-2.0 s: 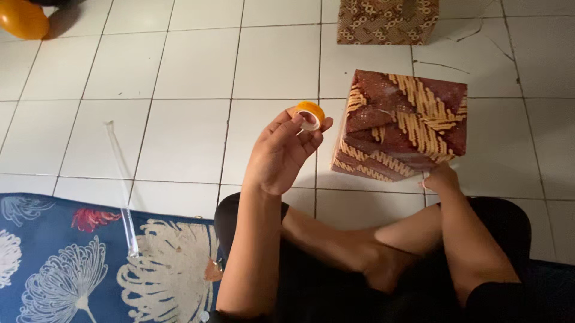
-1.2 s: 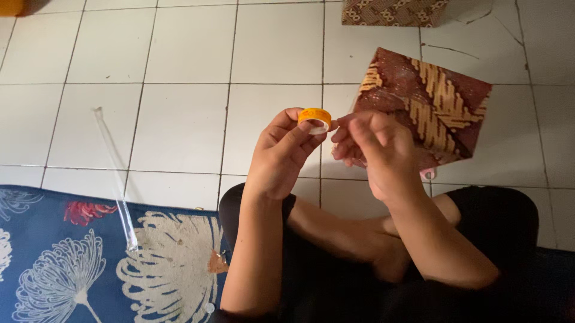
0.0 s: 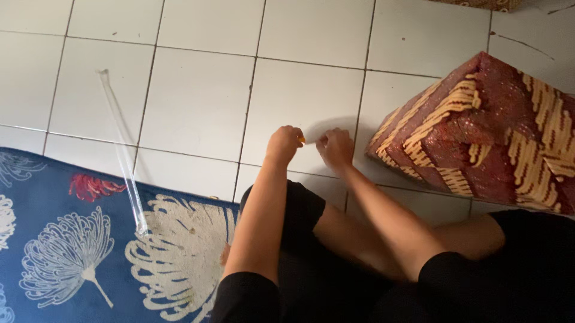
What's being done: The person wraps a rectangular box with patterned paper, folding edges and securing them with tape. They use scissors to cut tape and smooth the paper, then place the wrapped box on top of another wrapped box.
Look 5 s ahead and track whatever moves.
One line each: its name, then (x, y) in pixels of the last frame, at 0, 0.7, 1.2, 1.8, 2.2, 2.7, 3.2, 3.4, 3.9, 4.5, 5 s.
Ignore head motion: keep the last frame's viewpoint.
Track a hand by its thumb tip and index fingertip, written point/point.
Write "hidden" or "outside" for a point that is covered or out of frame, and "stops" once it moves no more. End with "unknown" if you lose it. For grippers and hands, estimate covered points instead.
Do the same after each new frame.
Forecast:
yellow tape roll: (301, 140) (298, 143) (294, 153) stops
large maroon and gold striped box: (485, 135) (485, 135) (485, 135) (474, 148) (467, 142) (440, 122) (417, 127) (428, 125) (413, 121) (407, 112) (418, 112)
left hand: (301, 144)/(301, 139) (297, 153)/(296, 136) (472, 184)/(497, 90) (460, 196)/(471, 144) (430, 176)/(403, 99) (464, 92)/(435, 60) (430, 82)/(420, 59) (337, 109)/(314, 98) (345, 124)/(338, 104) (322, 106)/(337, 101) (304, 102)/(325, 107)
right hand: (318, 142)/(322, 143) (366, 209)/(365, 205) (567, 211)/outside (497, 214)/(551, 178) (521, 228)/outside (473, 167)/(490, 144) (489, 178)/(477, 173) (565, 144)/(563, 140) (498, 125)/(510, 103) (484, 123)/(497, 110) (549, 110)/(492, 112)

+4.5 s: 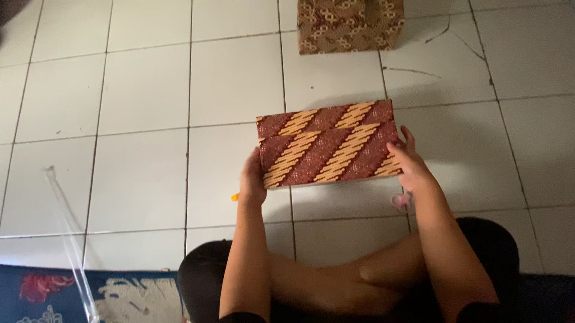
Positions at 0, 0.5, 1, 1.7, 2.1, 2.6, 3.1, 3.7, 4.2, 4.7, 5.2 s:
large maroon and gold striped box: (329, 144) (333, 144) (331, 130) (335, 128) (337, 132) (333, 151) stops
long brown floral-patterned box: (349, 27) (349, 27) (349, 27) (349, 27) (349, 27) (349, 27) (349, 27) (349, 27) (349, 45) (351, 64) (351, 64)
small brown floral-patterned box: (345, 5) (345, 5) (345, 5) (345, 5) (345, 5) (345, 5) (345, 5) (336, 8) (326, 42) (339, 73) (342, 144)
left hand: (256, 151)/(271, 144) (237, 152)/(262, 151) (246, 156)/(262, 156) (243, 157)/(253, 143) (251, 150)/(257, 150) (262, 138)/(264, 137) (283, 142)/(251, 138) (320, 22)/(303, 11) (310, 66)/(297, 62) (315, 103)/(300, 80) (293, 137)/(301, 124)
right hand: (390, 142)/(404, 128) (430, 125)/(401, 130) (409, 138)/(400, 126) (424, 131)/(409, 119) (419, 130)/(414, 119) (402, 120)/(399, 117) (399, 112)/(403, 112) (355, 17)/(365, 9) (343, 60)/(357, 54) (360, 111)/(373, 83) (362, 152)/(371, 146)

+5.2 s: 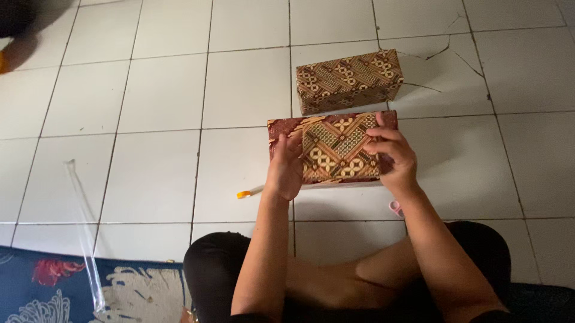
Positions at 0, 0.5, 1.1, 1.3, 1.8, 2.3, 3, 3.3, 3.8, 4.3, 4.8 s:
long brown floral-patterned box: (349, 82) (349, 82) (349, 82) (349, 82) (349, 82) (349, 82) (344, 70) (357, 101) (359, 136) (360, 139) (361, 147)
small brown floral-patterned box: (341, 148) (340, 148) (350, 139) (335, 141) (336, 139) (335, 161) stops
left hand: (296, 141)/(304, 131) (322, 158)/(318, 134) (329, 157)/(321, 133) (320, 163)/(307, 138) (315, 157)/(308, 141) (313, 130)/(297, 122) (270, 83)/(274, 81) (256, 146)/(261, 111) (260, 165)/(268, 130) (265, 165)/(264, 131) (269, 154)/(282, 116)
right hand: (359, 157)/(367, 151) (362, 151)/(364, 140) (375, 151)/(370, 129) (358, 150)/(369, 120) (363, 144)/(370, 128) (384, 123)/(388, 116) (417, 78)/(416, 64) (432, 135)/(451, 91) (448, 124)/(455, 116) (452, 143)/(454, 107) (464, 137)/(440, 125)

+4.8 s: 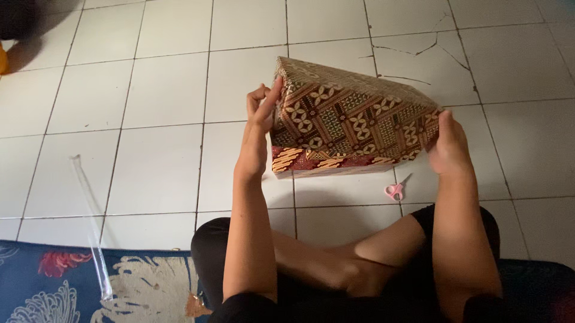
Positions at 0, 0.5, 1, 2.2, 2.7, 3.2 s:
long brown floral-patterned box: (352, 109) (358, 105) (322, 103) (310, 88) (334, 116) (338, 121)
small brown floral-patterned box: (331, 155) hidden hidden hidden (353, 83) (341, 102)
left hand: (268, 116)/(280, 83) (333, 147)/(289, 70) (240, 132)/(257, 120) (242, 113)/(257, 108) (279, 112)/(275, 112) (257, 108)/(226, 109)
right hand: (447, 110)/(426, 105) (435, 114)/(405, 109) (409, 108)/(407, 66) (376, 124)/(385, 97) (365, 124)/(357, 57) (366, 114)/(392, 27)

